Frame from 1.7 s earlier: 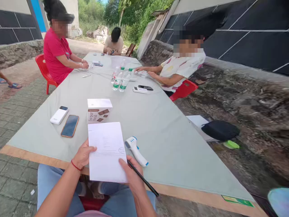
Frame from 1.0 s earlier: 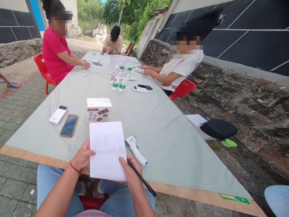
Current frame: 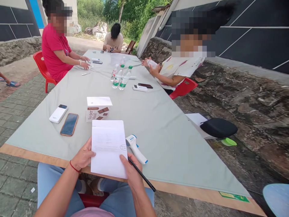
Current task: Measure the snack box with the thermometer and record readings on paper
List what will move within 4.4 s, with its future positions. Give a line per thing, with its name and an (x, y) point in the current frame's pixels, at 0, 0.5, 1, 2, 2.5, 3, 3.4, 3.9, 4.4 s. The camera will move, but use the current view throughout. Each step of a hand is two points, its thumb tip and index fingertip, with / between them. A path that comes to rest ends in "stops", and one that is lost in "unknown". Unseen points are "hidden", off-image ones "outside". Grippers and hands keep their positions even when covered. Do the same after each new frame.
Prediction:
black pen: (142, 174) (140, 174) (140, 174) (140, 174) (124, 167) (133, 168) (132, 165) (129, 162) (129, 162)
left hand: (98, 156)/(100, 134) (98, 151)/(100, 135) (98, 148)/(100, 136) (97, 146)/(95, 132) (99, 148)/(92, 132) (106, 171)/(108, 155) (106, 168)/(107, 153) (105, 163)/(106, 149) (100, 157)/(103, 147)
right hand: (121, 154)/(120, 153) (120, 154)/(119, 153) (120, 155)/(120, 154) (121, 156)/(120, 154) (122, 155)/(125, 150) (130, 154)/(130, 148) (126, 150)/(123, 146) (122, 147)/(120, 143) (121, 147)/(118, 143)

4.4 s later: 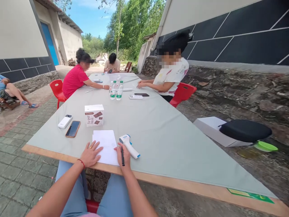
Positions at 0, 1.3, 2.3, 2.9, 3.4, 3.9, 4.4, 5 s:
black pen: (122, 156) (116, 151) (108, 116) (91, 127) stops
white and blue infrared thermometer: (129, 146) (129, 146) (130, 144) (131, 142) (102, 120) (102, 121) (103, 122) (100, 122)
right hand: (118, 146)/(117, 144) (119, 145)/(120, 143) (116, 132)/(116, 131) (130, 145)/(132, 142) (100, 121)/(102, 126) (99, 121)/(100, 125) (100, 122)/(100, 126) (98, 123)/(98, 125)

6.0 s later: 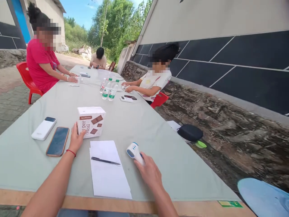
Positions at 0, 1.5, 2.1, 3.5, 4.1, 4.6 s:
black pen: (105, 161) (100, 146) stops
white and blue infrared thermometer: (136, 154) (141, 161) stops
left hand: (84, 130)/(78, 123) (95, 155)/(97, 149) (93, 154)/(95, 150) stops
right hand: (137, 160)/(138, 154) (101, 147)/(101, 148) (100, 150)/(99, 152) stops

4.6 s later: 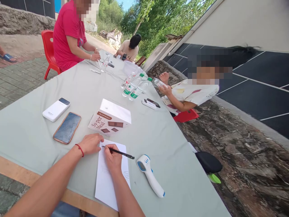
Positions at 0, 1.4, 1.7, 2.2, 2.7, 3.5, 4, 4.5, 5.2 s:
black pen: (119, 152) (119, 152) (120, 152) (119, 153) (126, 154) (123, 152) (148, 165) stops
white and blue infrared thermometer: (149, 174) (149, 174) (149, 174) (149, 174) (149, 174) (149, 174) (147, 164) (159, 137) (132, 135)
white and brown snack box: (110, 118) (110, 118) (110, 118) (110, 118) (110, 118) (110, 118) (115, 114) (115, 118) (115, 119)
left hand: (97, 148)/(102, 143) (98, 148)/(102, 143) (98, 148)/(102, 143) (98, 148)/(102, 143) (98, 147)/(103, 143) (88, 118)/(85, 117) (102, 127)/(97, 114) (102, 123)/(97, 118) (105, 127)/(99, 118)
right hand: (106, 147)/(106, 149) (107, 148)/(106, 150) (108, 148)/(107, 149) (108, 147)/(107, 149) (112, 146)/(111, 147) (120, 143)/(113, 135) (147, 169)/(148, 178) (147, 144)/(143, 139) (125, 136)/(121, 140)

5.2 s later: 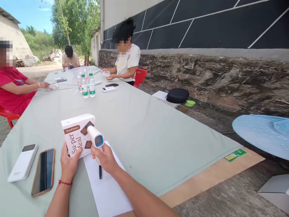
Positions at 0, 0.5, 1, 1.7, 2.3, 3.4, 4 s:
black pen: (100, 171) (100, 171) (100, 171) (100, 171) (100, 171) (104, 147) (99, 152)
white and blue infrared thermometer: (96, 140) (96, 139) (97, 141) (94, 144) (108, 134) (121, 138) (121, 138)
white and brown snack box: (80, 136) (81, 135) (81, 135) (74, 134) (71, 132) (72, 134) (72, 134)
left hand: (80, 147)/(73, 141) (81, 149)/(71, 140) (81, 150)/(71, 140) (74, 146)/(68, 140) (70, 145)/(64, 143) (87, 154)/(87, 156) (91, 155)/(93, 158)
right hand: (91, 147)/(93, 151) (92, 146)/(93, 151) (92, 145)/(92, 153) (91, 151)/(91, 152) (109, 140)/(110, 132) (108, 146)/(107, 151) (103, 147)/(107, 152)

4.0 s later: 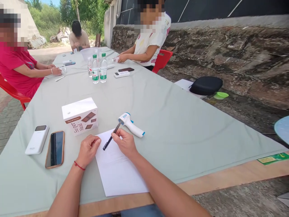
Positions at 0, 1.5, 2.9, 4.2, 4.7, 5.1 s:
black pen: (112, 137) (109, 143) stops
left hand: (99, 139)/(101, 143) (98, 149)/(96, 137) (97, 147)/(95, 137) (95, 146)/(94, 136) stops
right hand: (113, 132)/(116, 138) (99, 143)/(101, 143) stops

